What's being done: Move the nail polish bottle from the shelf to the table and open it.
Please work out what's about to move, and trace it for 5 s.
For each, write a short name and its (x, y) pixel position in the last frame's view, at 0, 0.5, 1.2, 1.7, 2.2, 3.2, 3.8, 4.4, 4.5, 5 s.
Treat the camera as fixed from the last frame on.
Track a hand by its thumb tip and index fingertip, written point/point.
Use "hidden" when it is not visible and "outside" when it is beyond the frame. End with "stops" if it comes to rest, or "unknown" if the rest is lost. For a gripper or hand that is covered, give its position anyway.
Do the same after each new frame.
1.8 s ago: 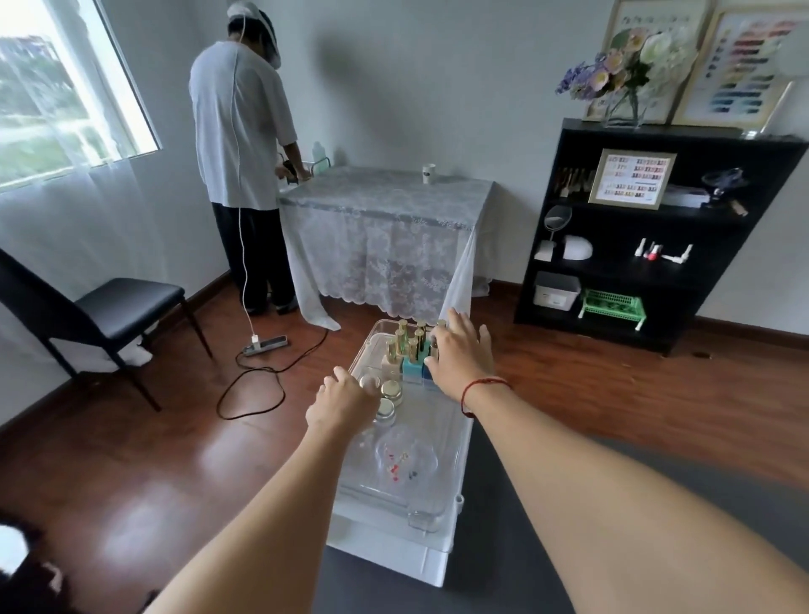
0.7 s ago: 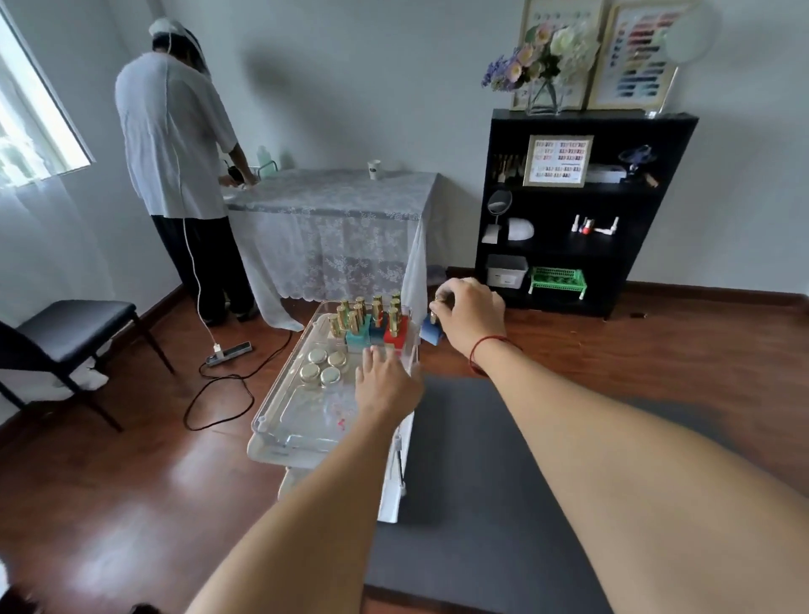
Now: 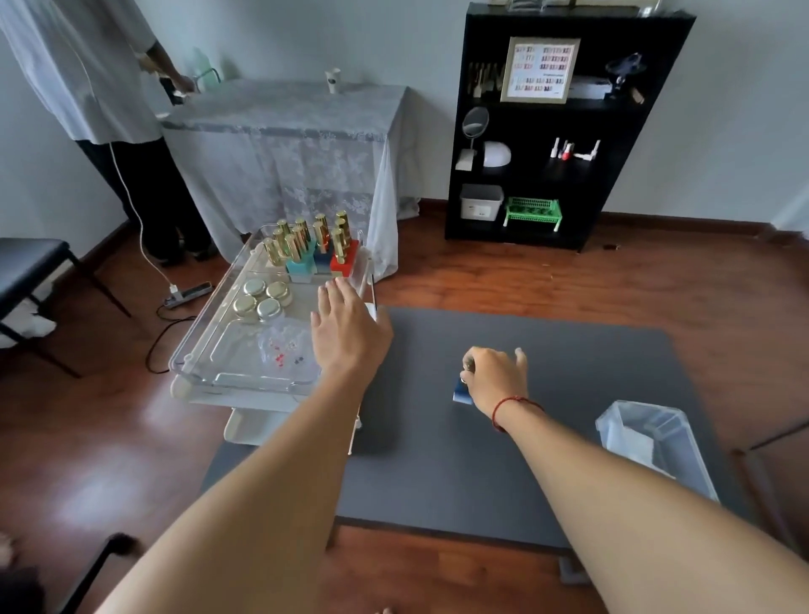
blue nail polish bottle: (463, 391) (464, 401) (469, 399) (481, 416) (491, 374) (493, 357) stops
gold cap with brush: (469, 366) (472, 380) (471, 379) (484, 393) (495, 352) (496, 338) stops
left hand: (379, 305)/(334, 274) (389, 315)/(348, 270) (428, 385)/(412, 360) (425, 393)/(414, 370) (441, 366)/(416, 342) (501, 347)/(500, 328) (495, 343)/(498, 338) (494, 347)/(495, 350) (494, 347)/(497, 349) (493, 344)/(499, 341)
right hand: (471, 370)/(466, 369) (478, 382)/(470, 377) (467, 402)/(472, 389) (484, 419)/(486, 399) (493, 380)/(499, 360) (490, 357)/(490, 335) (487, 357)/(485, 349) (491, 353)/(485, 346) stops

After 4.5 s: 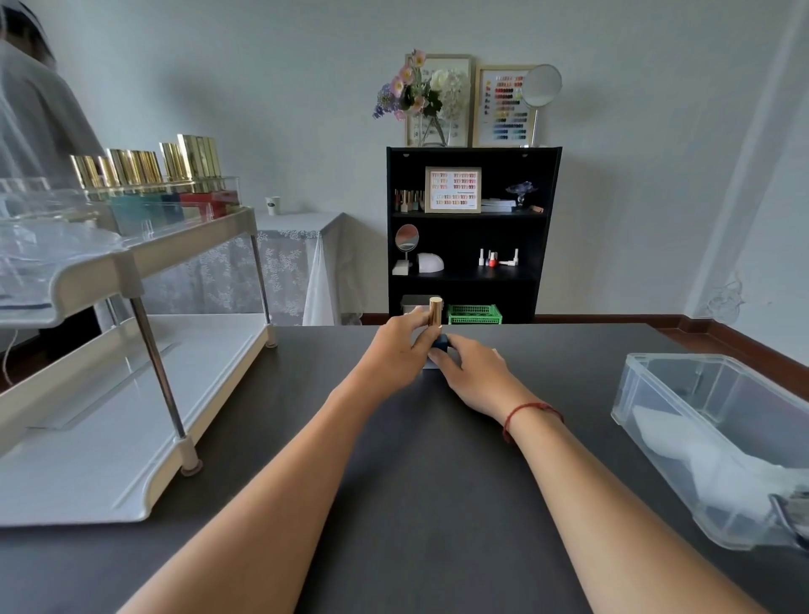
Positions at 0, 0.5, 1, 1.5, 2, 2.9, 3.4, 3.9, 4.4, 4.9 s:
gold cap with brush: (436, 311) (437, 311) (437, 310) (439, 311) (439, 310) (438, 309) (441, 309) (435, 308) (433, 306) (421, 293)
left hand: (435, 326)/(441, 337) (434, 326)/(443, 330) (434, 325)/(439, 327) (439, 329)/(441, 313) (433, 319)/(445, 325) (437, 312)/(446, 326) (432, 319)/(439, 331) (439, 317)/(441, 317) (443, 317)/(439, 314) (433, 302)/(435, 307)

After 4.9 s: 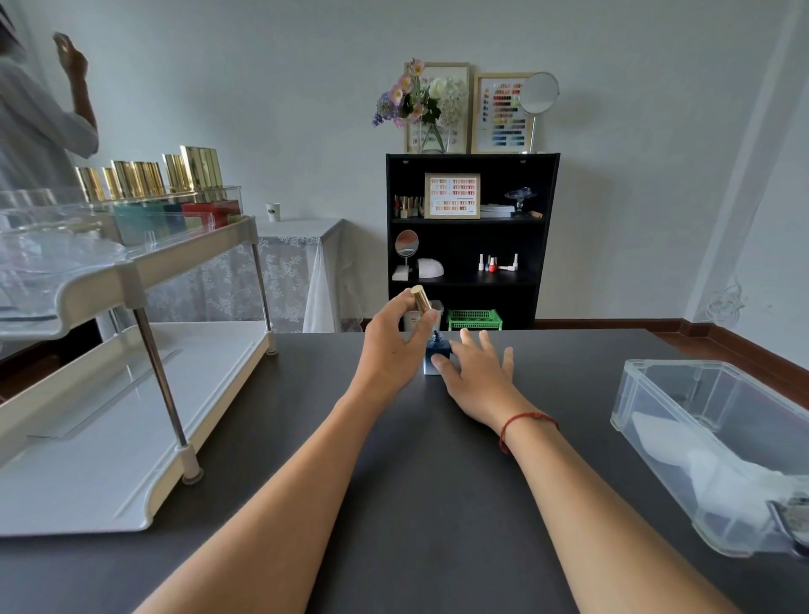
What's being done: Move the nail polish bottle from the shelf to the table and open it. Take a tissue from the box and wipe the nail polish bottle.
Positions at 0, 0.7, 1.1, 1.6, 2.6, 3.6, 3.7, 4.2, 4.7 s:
blue nail polish bottle: (437, 356) (439, 356) (440, 356) (441, 356) (460, 355) (478, 358) stops
gold cap with brush: (421, 300) (408, 295) (397, 292) (385, 315) (370, 344) (372, 353) stops
left hand: (433, 309)/(434, 314) (423, 296)/(428, 305) (412, 295)/(412, 316) (395, 316)/(381, 304) (383, 346)/(375, 354) (384, 368)/(346, 374) (384, 377)/(339, 373) (420, 436)/(376, 401) (624, 392)/(555, 365)
right hand: (436, 351)/(438, 342) (438, 350)/(442, 339) (440, 350)/(448, 340) (443, 352)/(448, 338) (462, 351)/(467, 338) (481, 367)/(507, 352) (487, 386)/(509, 368) (498, 450)/(511, 409) (756, 401)/(753, 407)

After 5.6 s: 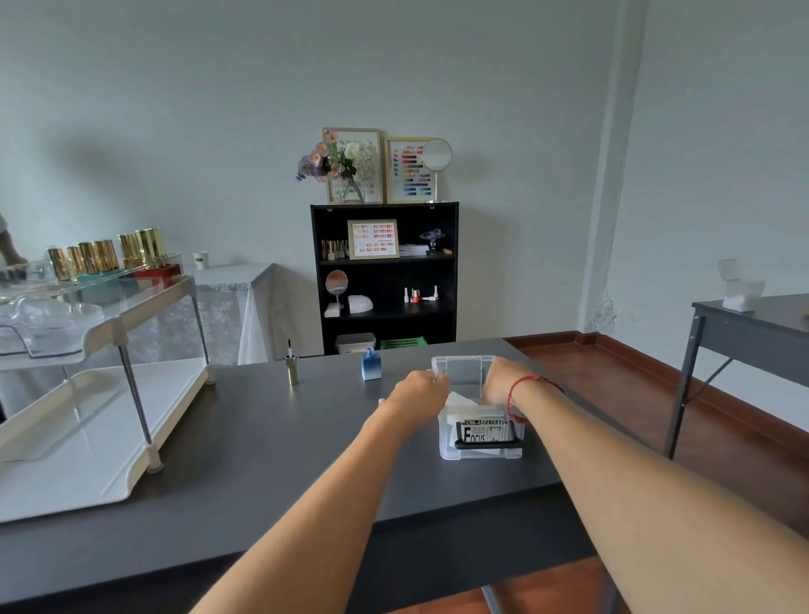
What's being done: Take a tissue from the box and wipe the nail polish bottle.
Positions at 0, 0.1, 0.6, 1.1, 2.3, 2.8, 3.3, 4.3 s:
white tissue: (465, 404) (465, 401) (475, 377) (479, 377) (475, 371) stops
left hand: (437, 381)/(435, 398) (438, 381)/(438, 401) (457, 362)/(446, 379) (481, 361)/(480, 370) (477, 371)/(473, 372) (476, 372)/(470, 370) (454, 371)/(461, 378) (474, 355)/(474, 389)
right hand: (491, 397)/(495, 378) (488, 397)/(491, 387) (496, 368)/(503, 379) (497, 378)/(493, 392) (467, 364)/(466, 367) (475, 364)/(469, 367) (488, 358)/(481, 372) (474, 354)/(469, 356)

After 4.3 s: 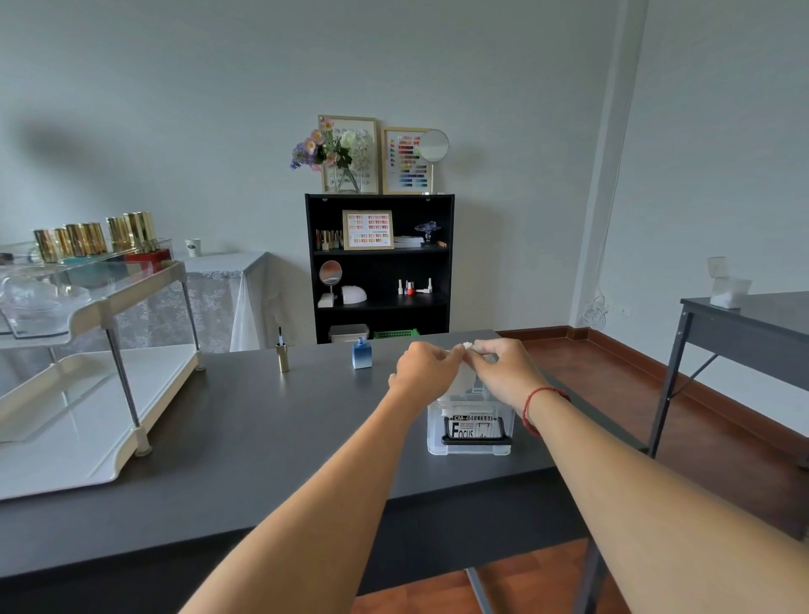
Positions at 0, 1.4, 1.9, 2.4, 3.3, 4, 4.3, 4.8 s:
blue nail polish bottle: (362, 356) (362, 356) (362, 356) (362, 356) (357, 355) (344, 344) stops
white tissue: (465, 358) (337, 323) (375, 347) (388, 336) (369, 339) (352, 336) stops
left hand: (462, 345)/(461, 378) (317, 311)/(324, 329) (324, 355)/(320, 347) (371, 364)/(347, 338) (359, 358)/(350, 349) (348, 349)/(344, 337) stops
right hand: (462, 343)/(458, 346) (335, 308)/(342, 338) (382, 339)/(379, 367) (394, 334)/(391, 348) (379, 338)/(373, 354) (355, 342)/(350, 328) (355, 343)/(350, 331) (354, 344)/(349, 335)

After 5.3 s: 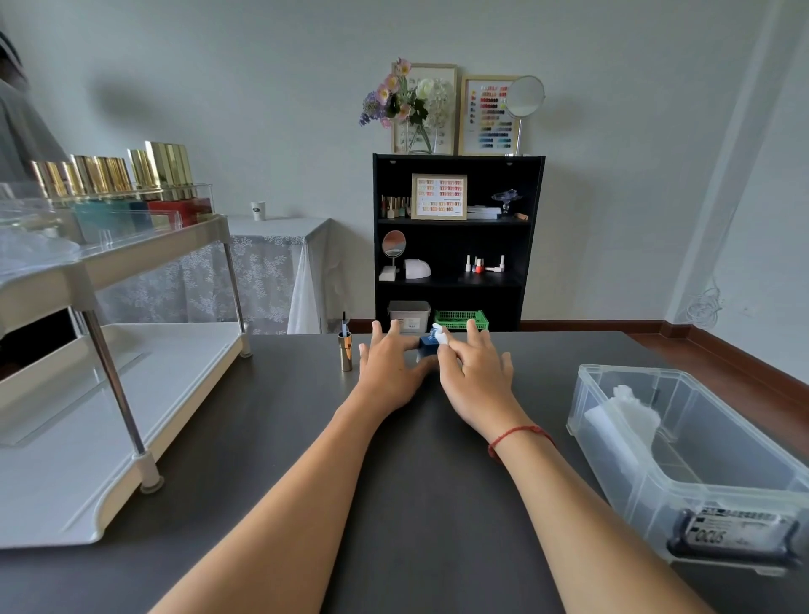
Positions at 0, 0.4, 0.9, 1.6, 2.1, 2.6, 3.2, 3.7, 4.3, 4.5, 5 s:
left hand: (431, 354)/(433, 336) (433, 357)/(430, 344) (438, 363)/(428, 342) (442, 362)/(438, 338) (438, 353)/(429, 329) (438, 347)/(428, 326) (438, 353)/(429, 337) (431, 368)/(429, 334) (433, 339)/(432, 323) (442, 338)/(440, 325) (435, 334)/(435, 319)

